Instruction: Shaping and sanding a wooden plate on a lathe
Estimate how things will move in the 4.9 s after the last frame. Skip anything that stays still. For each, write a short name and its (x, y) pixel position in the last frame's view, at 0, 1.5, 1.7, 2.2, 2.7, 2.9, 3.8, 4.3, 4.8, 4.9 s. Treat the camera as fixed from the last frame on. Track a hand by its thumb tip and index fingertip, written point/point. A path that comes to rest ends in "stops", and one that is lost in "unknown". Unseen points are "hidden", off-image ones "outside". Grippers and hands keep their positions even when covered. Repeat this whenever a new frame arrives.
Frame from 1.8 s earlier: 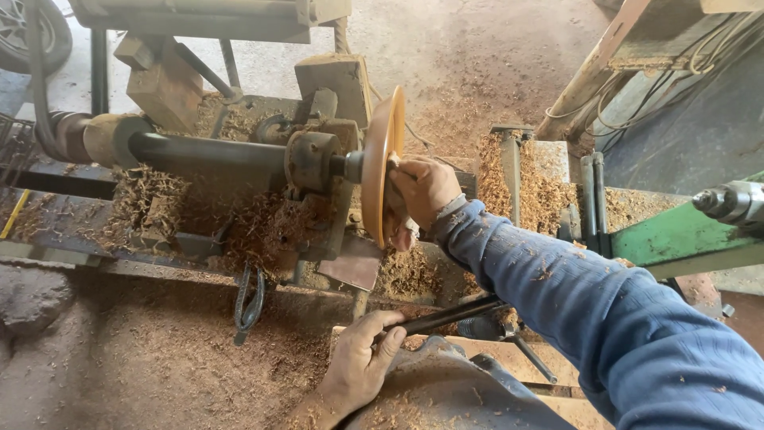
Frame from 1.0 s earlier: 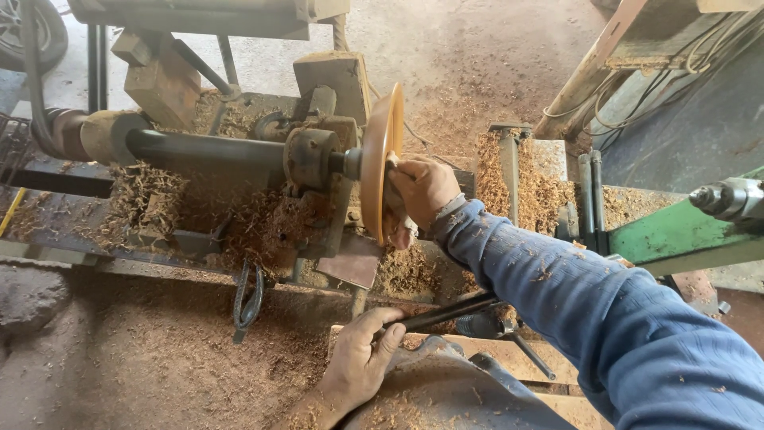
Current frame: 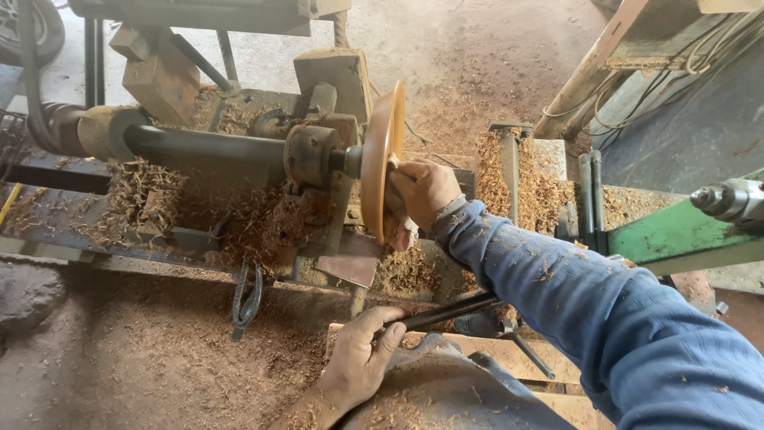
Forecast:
folded sandpaper with pale rag: (400, 217) (393, 193) (393, 195) (393, 201) (392, 189) (391, 188) (391, 181) (391, 184) (393, 208) (393, 209)
right hand: (394, 175)/(400, 190) (392, 178)/(390, 181) (391, 179)/(392, 187) (392, 182)/(391, 189) (390, 182)/(389, 187) (390, 183)/(388, 185) (388, 182)/(387, 179) (391, 182)/(389, 185) (392, 189)/(404, 208) (392, 189)/(400, 206)

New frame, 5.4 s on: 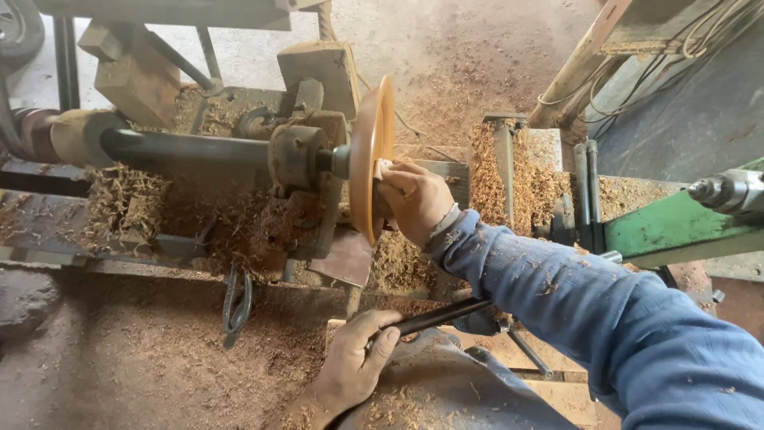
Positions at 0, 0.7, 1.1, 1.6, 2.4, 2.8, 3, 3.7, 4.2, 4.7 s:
folded sandpaper with pale rag: (381, 182) (380, 178) (384, 201) (383, 211) (379, 171) (379, 167) (381, 166) (382, 137) (384, 112) (390, 108)
right hand: (380, 183)/(379, 186) (379, 181)/(381, 182) (383, 175)/(389, 192) (382, 183)/(389, 204) (381, 180)/(379, 178) (382, 180)/(374, 167) (383, 177)/(375, 160) (379, 161)/(376, 136) (386, 132)/(381, 102) (382, 136)/(382, 105)

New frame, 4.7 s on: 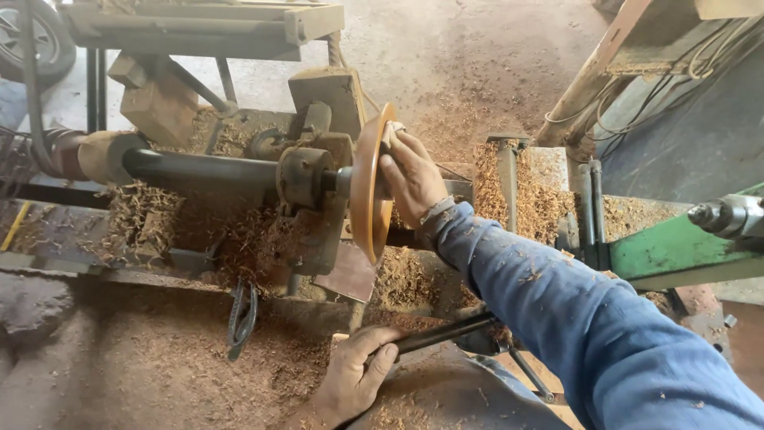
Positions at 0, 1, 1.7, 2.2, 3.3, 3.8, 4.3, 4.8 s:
folded sandpaper with pale rag: (392, 134) (400, 120) (407, 111) (409, 109) (409, 101) (400, 113) (399, 216) (398, 230)
right hand: (384, 160)/(385, 131) (375, 163)/(389, 115) (379, 160)/(393, 109) (380, 161)/(394, 108) (406, 161)/(394, 100) (398, 149)/(396, 108) (393, 160)/(388, 148) (393, 183)/(389, 193)

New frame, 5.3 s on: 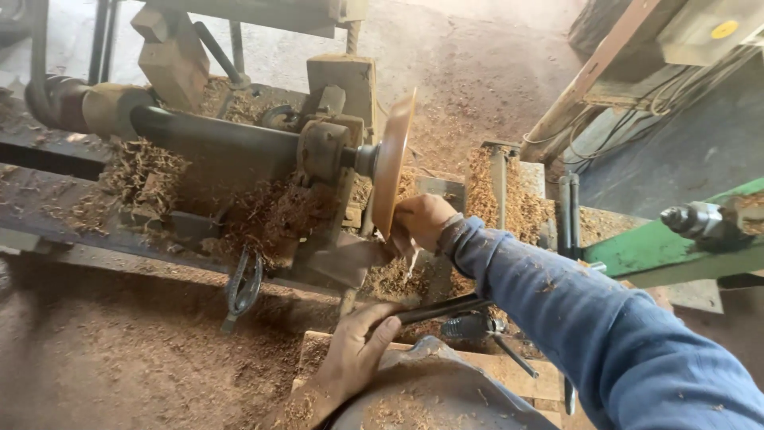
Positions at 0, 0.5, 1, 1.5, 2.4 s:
folded sandpaper with pale rag: (399, 247) (397, 265) (364, 276) (359, 283) (363, 252)
left hand: (394, 318)/(411, 314) (371, 303)/(389, 309) (361, 297)/(384, 272) (329, 284)/(350, 280) (368, 244)/(372, 248)
right hand: (395, 215)/(397, 227) (397, 237)/(392, 248) (388, 268)/(375, 263) (386, 307)/(390, 307) (350, 303)/(366, 301)

